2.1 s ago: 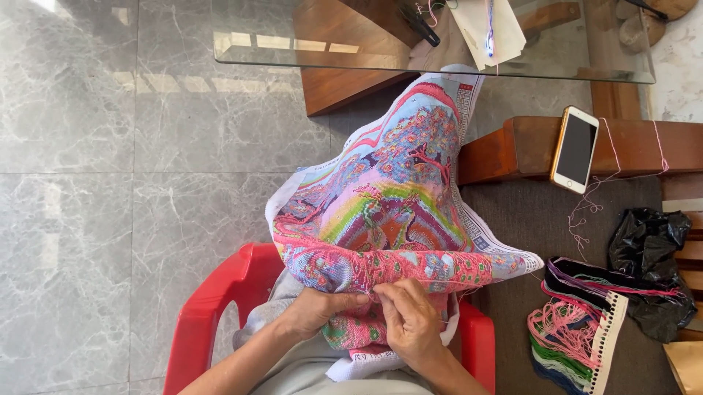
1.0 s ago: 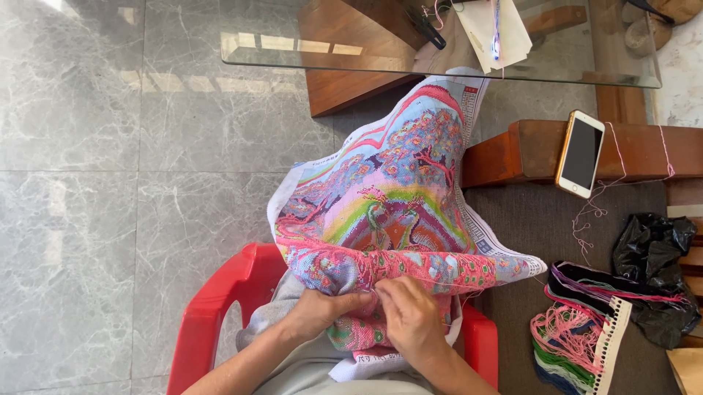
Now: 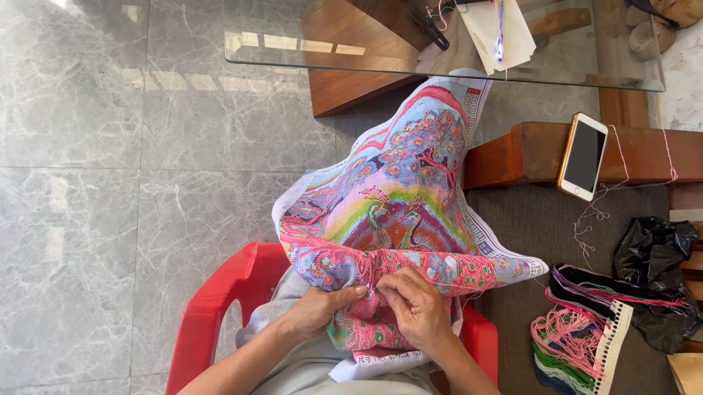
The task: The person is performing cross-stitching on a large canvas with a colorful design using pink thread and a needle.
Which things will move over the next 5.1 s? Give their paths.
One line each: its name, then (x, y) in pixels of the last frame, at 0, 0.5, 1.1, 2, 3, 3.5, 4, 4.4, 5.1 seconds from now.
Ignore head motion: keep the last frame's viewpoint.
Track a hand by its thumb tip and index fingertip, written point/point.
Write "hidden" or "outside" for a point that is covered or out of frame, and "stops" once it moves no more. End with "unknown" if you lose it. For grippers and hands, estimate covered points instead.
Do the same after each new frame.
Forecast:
colorful cross-stitch canvas: (394, 222) (394, 222) (393, 223) (392, 220) (400, 218) (405, 235) (426, 245) (418, 256) (428, 264)
needle with pink thread: (373, 287) (374, 288) (373, 289) (374, 289) (361, 310) (456, 368) outside (377, 324) (397, 321)
left hand: (365, 289)/(373, 278) (366, 288)/(373, 278) (367, 290)/(374, 277) (369, 292)/(379, 287) (361, 283)/(373, 276) (369, 293)/(374, 265) (377, 305)/(385, 283) (363, 307)/(362, 309) (374, 323)/(383, 312)
right hand: (381, 290)/(378, 285) (381, 290)/(377, 286) (383, 285)/(379, 287) (379, 289)/(376, 294) (360, 336)/(359, 329) unknown

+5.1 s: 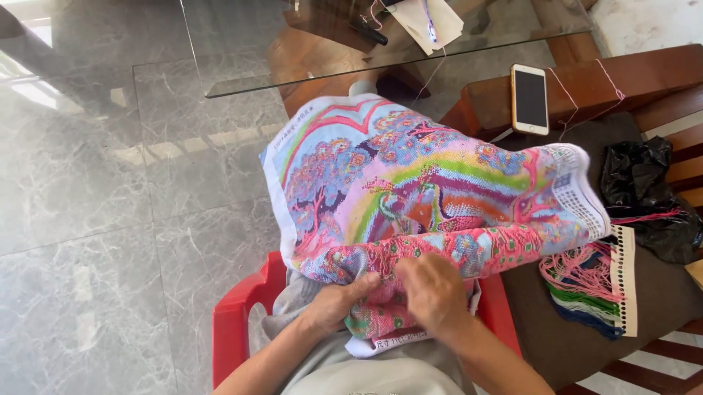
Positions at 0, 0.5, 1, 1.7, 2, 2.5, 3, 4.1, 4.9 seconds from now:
colorful cross-stitch canvas: (410, 214) (408, 207) (406, 204) (406, 206) (404, 205) (405, 206) (402, 205) (393, 202) (396, 200)
needle with pink thread: (395, 269) (387, 276) (388, 282) (385, 280) (384, 280) (387, 280) (383, 282) (385, 273) (372, 273)
left hand: (376, 273)/(384, 267) (376, 275)/(383, 266) (382, 284)/(386, 276) (382, 284)/(386, 275) (382, 286)/(385, 276) (378, 283)/(384, 271) (379, 284)/(387, 273) (381, 298)/(387, 273) (380, 299)/(385, 274)
right hand: (401, 262)/(404, 267) (390, 272)/(395, 274) (399, 290)/(395, 283) (400, 283)/(391, 277) (398, 284)/(390, 278) (396, 282)/(393, 281) (391, 287)/(388, 283) (386, 283)/(386, 270) (377, 294)/(372, 288)

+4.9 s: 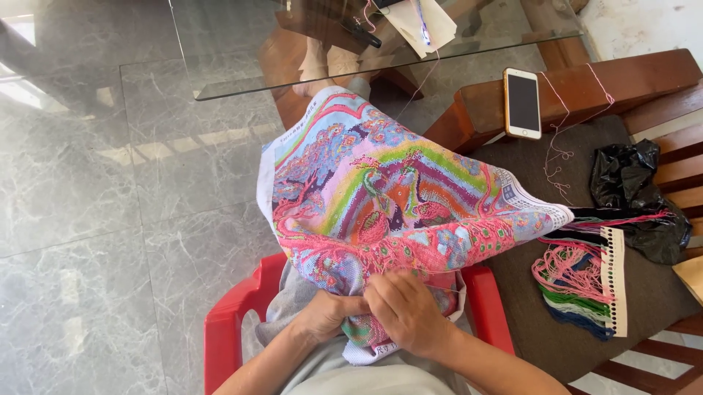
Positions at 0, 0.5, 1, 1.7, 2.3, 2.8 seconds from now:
needle with pink thread: (368, 281) (450, 312) (554, 352) (382, 288) stops
left hand: (376, 306)/(381, 281) (375, 283)/(378, 261) (381, 295)/(384, 273) (375, 296)/(379, 276) stops

